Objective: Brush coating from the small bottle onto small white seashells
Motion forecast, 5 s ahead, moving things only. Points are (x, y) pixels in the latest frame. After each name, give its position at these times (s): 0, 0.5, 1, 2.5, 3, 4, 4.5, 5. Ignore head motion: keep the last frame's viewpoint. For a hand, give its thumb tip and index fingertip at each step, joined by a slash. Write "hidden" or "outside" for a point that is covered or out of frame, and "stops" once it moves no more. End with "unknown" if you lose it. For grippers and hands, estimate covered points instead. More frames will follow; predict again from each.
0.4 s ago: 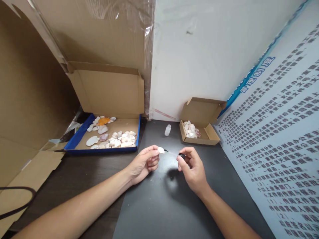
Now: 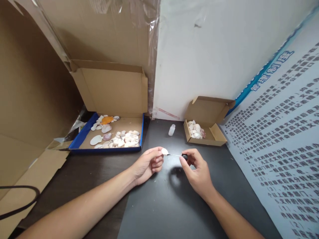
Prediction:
small white seashell: (164, 151) (165, 154) (165, 156) (166, 157) (166, 158) (166, 158) (167, 159) (168, 160)
black bottle cap with applicator brush: (180, 156) (180, 158) (179, 159) (181, 161) (181, 162) (179, 162) (180, 164) (182, 164)
left hand: (165, 153)/(160, 156) (165, 155)/(163, 156) (166, 159)/(163, 158) (166, 161)/(164, 160) (166, 162)/(165, 161) (166, 163)/(165, 162) (167, 163)/(166, 162) (168, 165)/(167, 163)
right hand: (181, 158)/(182, 156) (181, 158)/(182, 158) (180, 158)/(184, 161) (182, 165)/(180, 164) (181, 165)/(179, 164) (180, 166)/(178, 165) (180, 167)/(180, 167) (182, 166)/(182, 167)

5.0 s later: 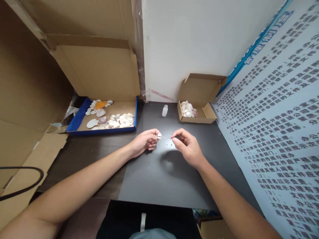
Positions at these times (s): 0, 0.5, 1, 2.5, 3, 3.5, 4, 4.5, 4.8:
right hand: (171, 139)/(171, 140) (171, 140)/(172, 142) (171, 138)/(172, 140) (170, 139)/(175, 137) (171, 137)/(177, 136) (171, 137)/(177, 136) (171, 139)/(177, 138) (171, 138)/(177, 137) (169, 140)/(175, 139)

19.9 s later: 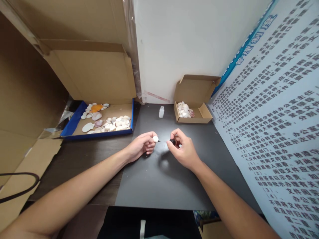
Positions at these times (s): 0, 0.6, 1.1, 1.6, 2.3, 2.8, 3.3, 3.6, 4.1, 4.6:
left hand: (155, 143)/(155, 141) (155, 141)/(153, 138) (159, 137)/(155, 137) (160, 135)/(157, 139) (159, 135)/(157, 136) (158, 134)/(157, 138) (158, 137)/(157, 137) (159, 136)/(158, 138) (158, 137)/(155, 139) (160, 141)/(156, 142)
right hand: (168, 142)/(173, 142) (167, 142)/(173, 142) (169, 140)/(176, 141) (170, 138)/(176, 139) (168, 139)/(174, 139) (169, 138)/(173, 138) (170, 137)/(173, 137) (170, 137)/(172, 136) (169, 138)/(170, 138) (171, 136)/(172, 137)

